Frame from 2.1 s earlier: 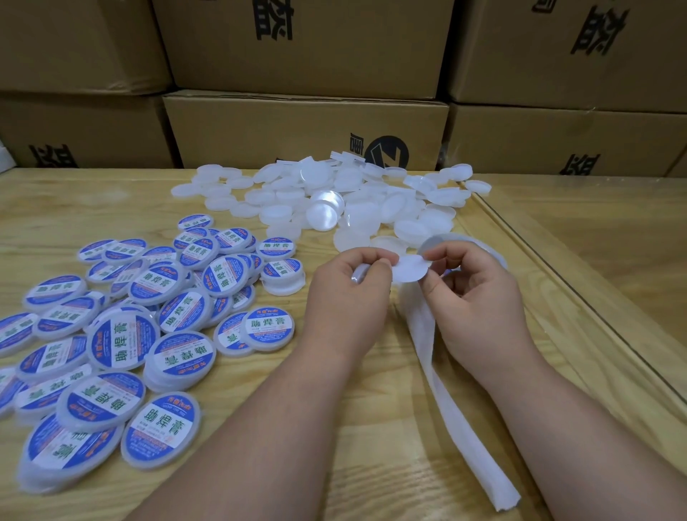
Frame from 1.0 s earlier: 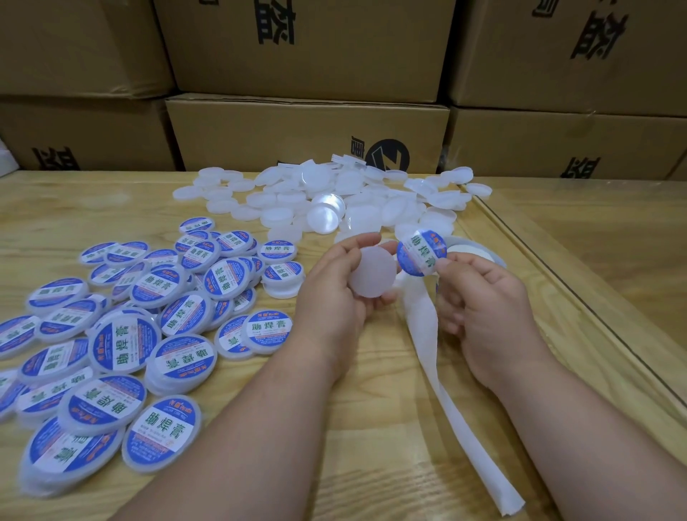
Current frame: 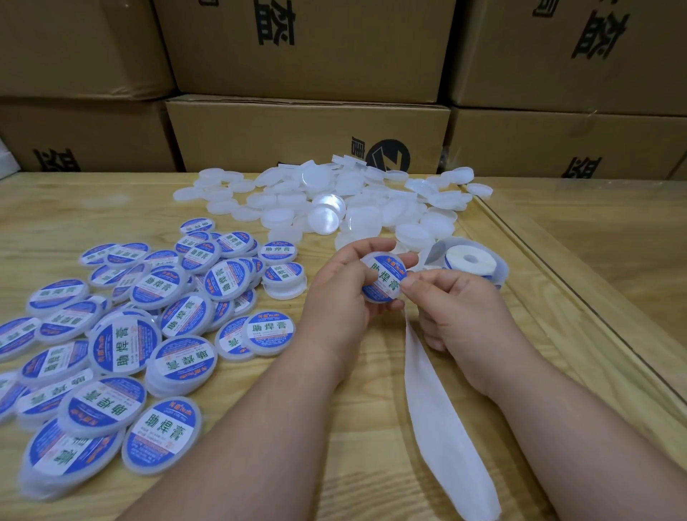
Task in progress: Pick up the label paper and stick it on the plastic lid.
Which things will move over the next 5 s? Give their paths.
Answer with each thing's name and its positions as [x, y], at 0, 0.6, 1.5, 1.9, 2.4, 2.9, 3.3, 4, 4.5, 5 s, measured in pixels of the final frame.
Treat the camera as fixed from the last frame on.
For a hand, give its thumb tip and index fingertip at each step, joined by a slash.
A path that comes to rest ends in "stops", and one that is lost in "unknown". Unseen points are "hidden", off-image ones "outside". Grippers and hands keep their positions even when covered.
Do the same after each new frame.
round translucent plastic lid: [381, 277] [371, 267] [343, 256] [287, 250] [265, 250] [282, 272] stops
round blue label sticker: [383, 277] [372, 266] [343, 255] [287, 249] [284, 259] [282, 270] stops
round translucent plastic lid: hidden hidden [395, 272] [395, 272] [395, 272] [398, 284] [401, 294] [386, 287] [361, 277] [377, 278]
left hand: [369, 278]/[391, 251] [391, 278]/[382, 243] [380, 247]/[356, 238] [292, 235]/[312, 241] [282, 246]/[298, 235] [393, 304]/[408, 249] [404, 301]/[401, 256] [412, 275]/[399, 294] [390, 251]/[391, 265] [410, 267]/[411, 254]
right hand: [402, 279]/[392, 289] [401, 288]/[387, 279] [406, 272]/[408, 278] [408, 270]/[410, 275] [410, 269]/[411, 272] [418, 270]/[428, 288] [421, 292]/[416, 294] [435, 296]/[452, 305] [422, 306]/[435, 311] [402, 301]/[390, 283]

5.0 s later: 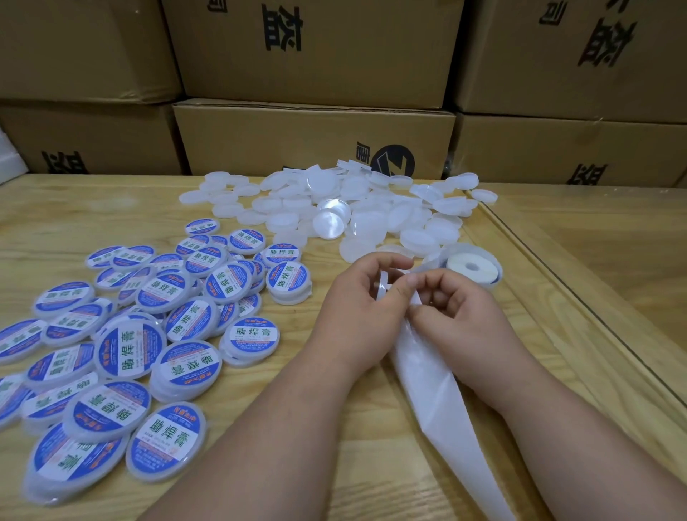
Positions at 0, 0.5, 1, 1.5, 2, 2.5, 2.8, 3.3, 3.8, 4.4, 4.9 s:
round translucent plastic lid: [383, 285] [376, 282] [345, 273] [359, 277] [360, 276] [360, 275] [360, 275] [366, 280] [376, 280] stops
round blue label sticker: hidden hidden [383, 268] [402, 277] [410, 280] [419, 264] [425, 258] [397, 271] [380, 278] stops
left hand: [417, 274]/[418, 261] [400, 271]/[407, 261] [354, 264]/[371, 252] [374, 281]/[394, 261] [379, 275]/[395, 262] [377, 273]/[385, 258] [367, 256]/[364, 234] [353, 266]/[374, 252] [368, 275]/[381, 255] stops
right hand: [407, 308]/[396, 290] [419, 309]/[397, 289] [443, 308]/[421, 271] [429, 288]/[429, 274] [421, 281]/[425, 278] [434, 271]/[436, 272] [439, 267]/[445, 275] [449, 273]/[416, 277] [446, 272]/[397, 281] stops

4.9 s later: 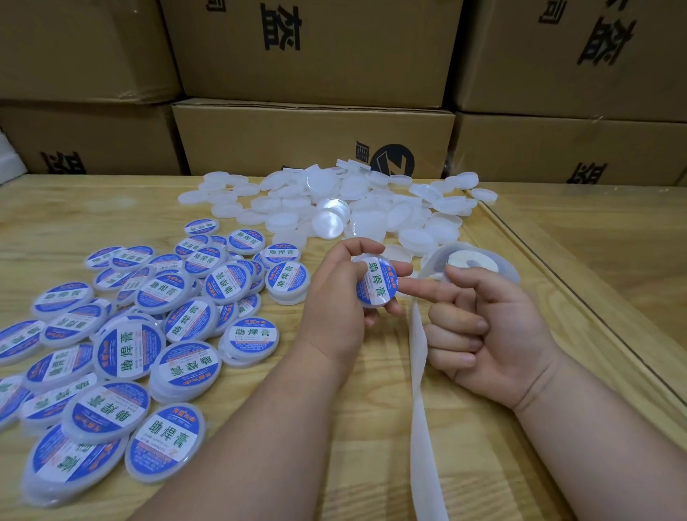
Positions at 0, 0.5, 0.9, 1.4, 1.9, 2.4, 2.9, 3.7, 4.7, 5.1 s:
round translucent plastic lid: [374, 280] [371, 276] [352, 268] [340, 256] [317, 244] [257, 258] [295, 315] stops
round blue label sticker: [377, 280] [372, 275] [352, 265] [340, 255] [317, 242] [256, 258] [295, 313] stops
round translucent plastic lid: [403, 282] [403, 282] [403, 282] [403, 282] [403, 282] [403, 282] [409, 292] [417, 307] [414, 312] [405, 310]
left hand: [368, 275]/[382, 254] [376, 290]/[385, 253] [377, 244]/[370, 240] [366, 257]/[352, 229] [300, 237]/[340, 238] [295, 232]/[296, 230] [407, 306]/[424, 263] [416, 312]/[425, 283] [422, 313]/[418, 273] [417, 309]/[388, 288]
right hand: [447, 273]/[395, 285] [446, 271]/[393, 283] [451, 270]/[403, 269] [457, 267]/[417, 265] [459, 266]/[421, 265] [458, 265]/[420, 264] [444, 265]/[469, 288] [420, 284]/[426, 288] [428, 293]/[425, 285] [436, 301]/[427, 285]

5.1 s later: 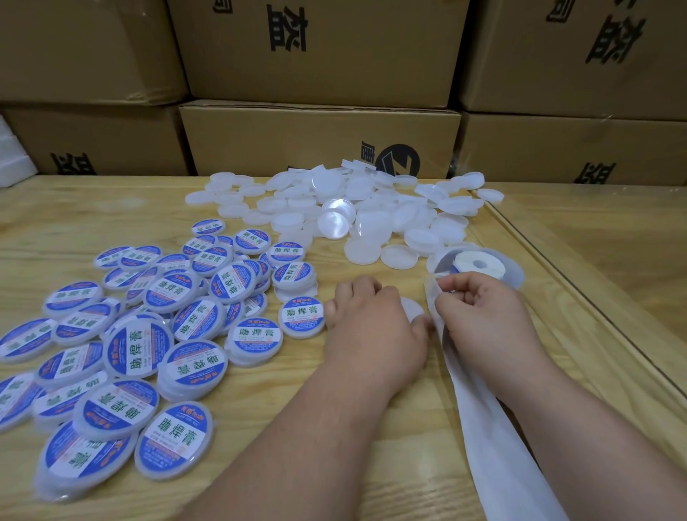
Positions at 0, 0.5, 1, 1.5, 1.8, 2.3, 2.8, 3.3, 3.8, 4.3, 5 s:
label roll with white backing strip: [479, 265] [478, 265] [478, 265] [478, 266] [480, 267] [479, 267] [491, 263] [499, 264] [500, 267] [500, 265] [494, 259]
round translucent plastic lid: [411, 310] [411, 310] hidden hidden hidden hidden hidden hidden hidden hidden [350, 278]
round blue label sticker: hidden hidden hidden hidden hidden hidden hidden [436, 280] hidden hidden [395, 266]
left hand: [424, 309]/[394, 288] [430, 317]/[417, 272] [383, 316]/[437, 271] [424, 285]/[427, 262] [415, 286]/[421, 269] [426, 285]/[426, 276] [430, 294]/[427, 302] [429, 291]/[435, 287] [429, 282]/[432, 284] [427, 284]/[427, 277] [368, 269]/[383, 256]
right hand: [442, 301]/[433, 285] [443, 299]/[432, 285] [441, 298]/[427, 286] [431, 304]/[415, 294] [416, 302]/[415, 281] [432, 307]/[404, 296] [450, 287]/[430, 292] [438, 295]/[440, 315] [420, 303]/[414, 296] [419, 293]/[412, 293] [453, 302]/[446, 274]

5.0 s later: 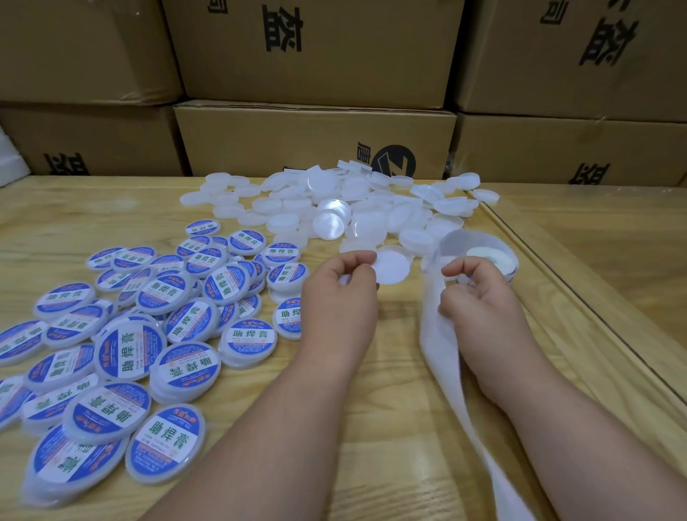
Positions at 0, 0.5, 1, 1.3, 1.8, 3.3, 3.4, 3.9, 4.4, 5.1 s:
round translucent plastic lid: [345, 279] [359, 283] [353, 277] [354, 267] [367, 283] [375, 283] [375, 282] [367, 273] [362, 264] [291, 254]
round blue label sticker: [390, 266] [409, 277] [430, 255] [434, 254] [403, 271] [378, 284] [378, 282] [368, 272] [363, 263] [290, 252]
left hand: [362, 270]/[378, 256] [386, 274]/[403, 261] [374, 287]/[364, 237] [376, 265]/[356, 241] [353, 263]/[377, 255] [373, 274]/[387, 255] [365, 281]/[385, 257] [381, 282]/[382, 246] [336, 228]/[366, 240] [325, 254]/[318, 234]
right hand: [448, 303]/[440, 275] [424, 283]/[427, 281] [442, 264]/[443, 270] [444, 263]/[447, 268] [433, 280]/[441, 292] [433, 282]/[393, 290] [435, 282]/[391, 289] [444, 282]/[380, 284] [456, 269]/[397, 266] [460, 270]/[401, 261]

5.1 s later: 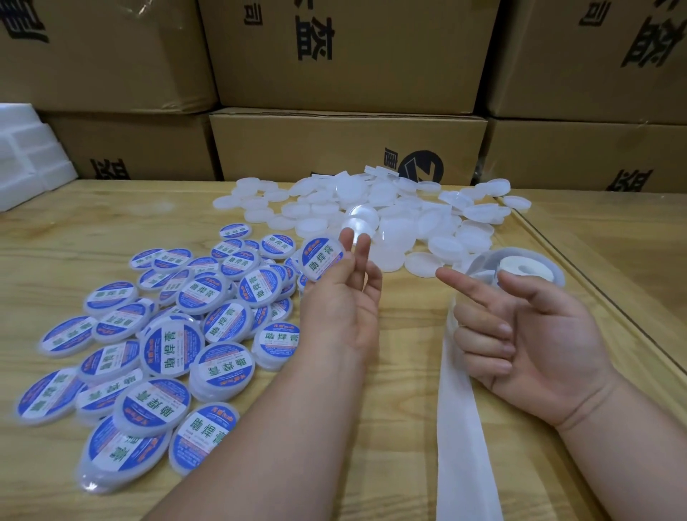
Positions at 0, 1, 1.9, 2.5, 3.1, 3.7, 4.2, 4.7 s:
label roll with white backing strip: [524, 271] [532, 272] [537, 274] [551, 274] [547, 277] [534, 275] [528, 269] [519, 266]
round translucent plastic lid: [322, 259] [288, 312] stops
round translucent plastic lid: hidden hidden hidden [423, 295] [434, 302] [441, 306] [427, 298] [396, 286]
round blue label sticker: hidden hidden hidden [510, 278] [500, 275] [479, 286] [463, 279] [430, 272]
round translucent plastic lid: hidden hidden [460, 251] [480, 329] [461, 337] stops
left hand: [357, 260]/[349, 241] [453, 289]/[410, 240] [456, 253]/[435, 236] [454, 335]/[437, 287] [418, 315]/[426, 279] [461, 295]/[479, 285] [461, 288]/[464, 282] [408, 275]/[421, 252]
right hand: [499, 280]/[434, 269] [477, 291]/[489, 311] [460, 292]/[466, 307] [491, 305]/[519, 317] [491, 304]/[508, 321] [467, 315]/[463, 328] [463, 308]/[447, 299] [480, 319]/[455, 301]

